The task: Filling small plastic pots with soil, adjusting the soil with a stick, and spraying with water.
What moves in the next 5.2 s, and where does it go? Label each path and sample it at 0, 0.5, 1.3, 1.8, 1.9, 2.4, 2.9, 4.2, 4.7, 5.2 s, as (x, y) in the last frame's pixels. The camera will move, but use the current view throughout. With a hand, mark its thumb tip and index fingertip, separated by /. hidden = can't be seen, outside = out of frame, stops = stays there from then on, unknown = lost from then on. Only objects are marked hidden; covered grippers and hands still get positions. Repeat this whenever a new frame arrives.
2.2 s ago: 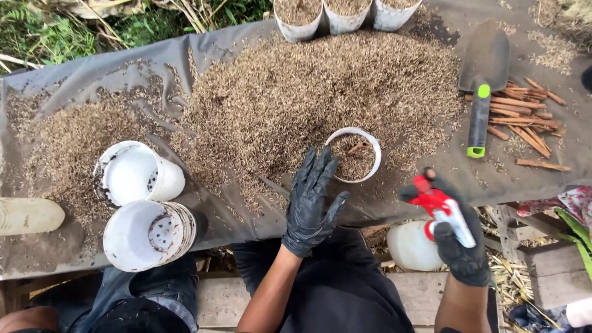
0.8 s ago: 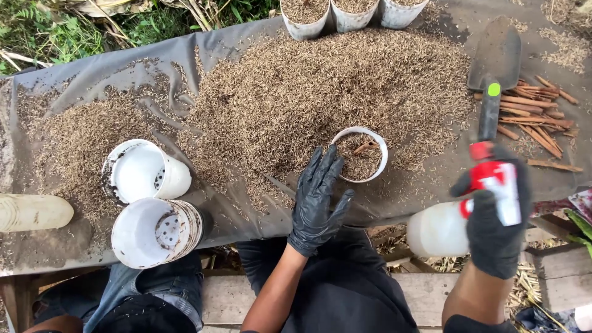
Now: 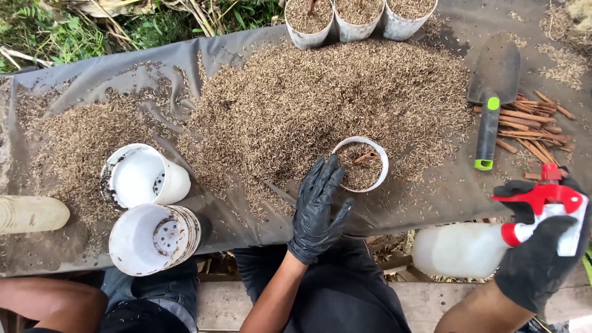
white spray bottle with red trigger: (486, 242) (440, 256) (438, 256) (426, 256) (430, 252) (446, 248) (431, 250) (454, 247) (463, 246) (430, 250)
left hand: (350, 196)/(341, 168) (351, 196)/(341, 167) (349, 196)/(339, 167) (349, 195)/(340, 166) (349, 195)/(340, 167) (354, 196)/(341, 162) (360, 202)/(351, 169) (364, 204)/(354, 172) stops
right hand: (567, 209)/(544, 184) (458, 237)/(451, 191) (470, 227)/(469, 198) (454, 231)/(446, 194) (469, 226)/(460, 197) (491, 221)/(485, 189) (455, 227)/(456, 186) (501, 219)/(503, 179) (514, 207)/(519, 180) (445, 216)/(442, 175)

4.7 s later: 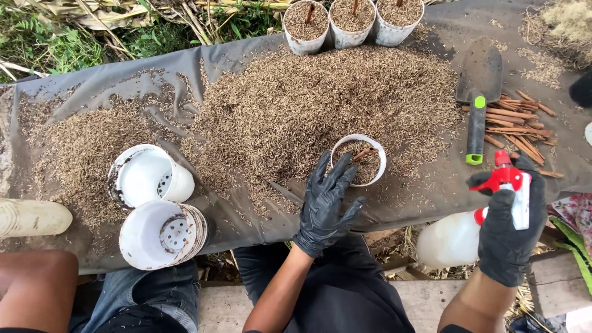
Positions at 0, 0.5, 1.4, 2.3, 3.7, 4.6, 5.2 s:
white spray bottle with red trigger: (461, 231) (430, 235) (457, 227) (451, 226) (456, 226) (434, 225) (480, 259)
right hand: (504, 191)/(508, 167) (443, 200)/(438, 165) (495, 183)/(497, 154) (501, 182)/(495, 141) (496, 171)/(485, 141) (461, 181)/(445, 149) (544, 243)/(535, 203)

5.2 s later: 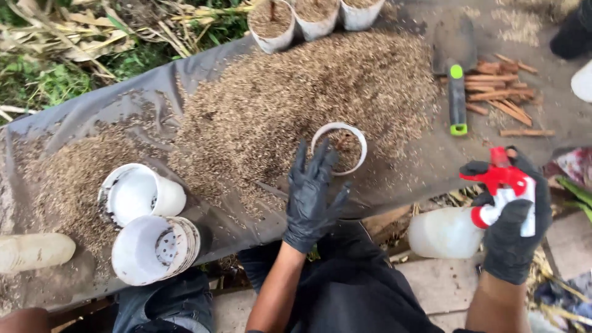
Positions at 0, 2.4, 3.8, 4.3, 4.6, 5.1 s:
white spray bottle with red trigger: (460, 227) (447, 296) hidden hidden hidden hidden
left hand: (350, 184)/(331, 151) (339, 171)/(332, 138) (333, 155)/(342, 134) (347, 174)/(343, 145) (337, 163)/(335, 136) (336, 169)/(331, 146)

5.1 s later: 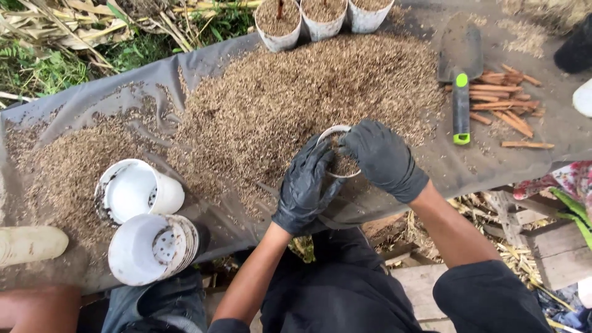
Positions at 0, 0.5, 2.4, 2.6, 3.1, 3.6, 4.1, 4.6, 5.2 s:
left hand: (340, 176)/(337, 151) (342, 178)/(334, 150) (342, 173)/(339, 162) (344, 172)/(340, 162) (345, 178)/(340, 163) (333, 164)/(333, 154) (347, 174)/(337, 145) (347, 183)/(340, 155) (343, 175)/(338, 167)
right hand: (340, 145)/(353, 141) (342, 153)/(349, 139) (343, 190)/(355, 164) (351, 173)/(361, 173) (350, 171)/(360, 172) (354, 187)/(353, 151) (353, 185)/(352, 152) (349, 186)/(345, 147) (351, 183)/(355, 165)

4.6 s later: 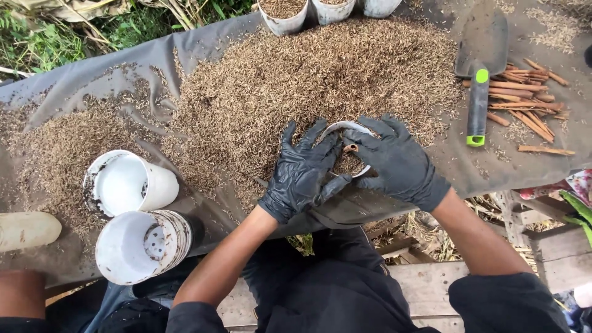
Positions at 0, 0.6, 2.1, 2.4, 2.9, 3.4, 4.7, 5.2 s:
left hand: (350, 187)/(344, 157) (346, 178)/(341, 168) (339, 200)/(351, 170) (346, 195)/(353, 164) (351, 177)/(354, 151) (349, 154)/(353, 132) (351, 174)/(343, 159) (351, 171)/(345, 153)
right hand: (352, 188)/(350, 145) (354, 185)/(359, 165) (351, 177)/(359, 169) (347, 182)/(354, 166) (347, 189)/(358, 151) (344, 187)/(348, 146) (350, 183)/(354, 158) (345, 189)/(353, 142)

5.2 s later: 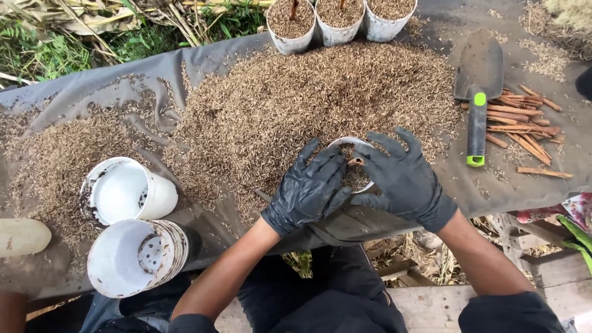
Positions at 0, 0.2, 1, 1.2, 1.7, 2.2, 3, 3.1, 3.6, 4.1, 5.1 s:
left hand: (356, 187)/(350, 168) (355, 189)/(350, 166) (350, 193)/(338, 174) (353, 194)/(345, 157) (345, 148)/(348, 130) (349, 161)/(350, 135) (381, 179)/(340, 114) (384, 174)/(337, 112) (389, 173)/(328, 113) (372, 195)/(355, 152) (357, 192)/(355, 150)
right hand: (348, 205)/(357, 158) (349, 204)/(355, 160) (384, 148)/(390, 123) (374, 149)/(376, 114) (365, 147)/(360, 112) (354, 126)/(353, 93) (375, 85)/(377, 86) (364, 80)/(366, 82) (393, 82)/(350, 104) (383, 184)/(362, 150) (363, 184)/(362, 153)

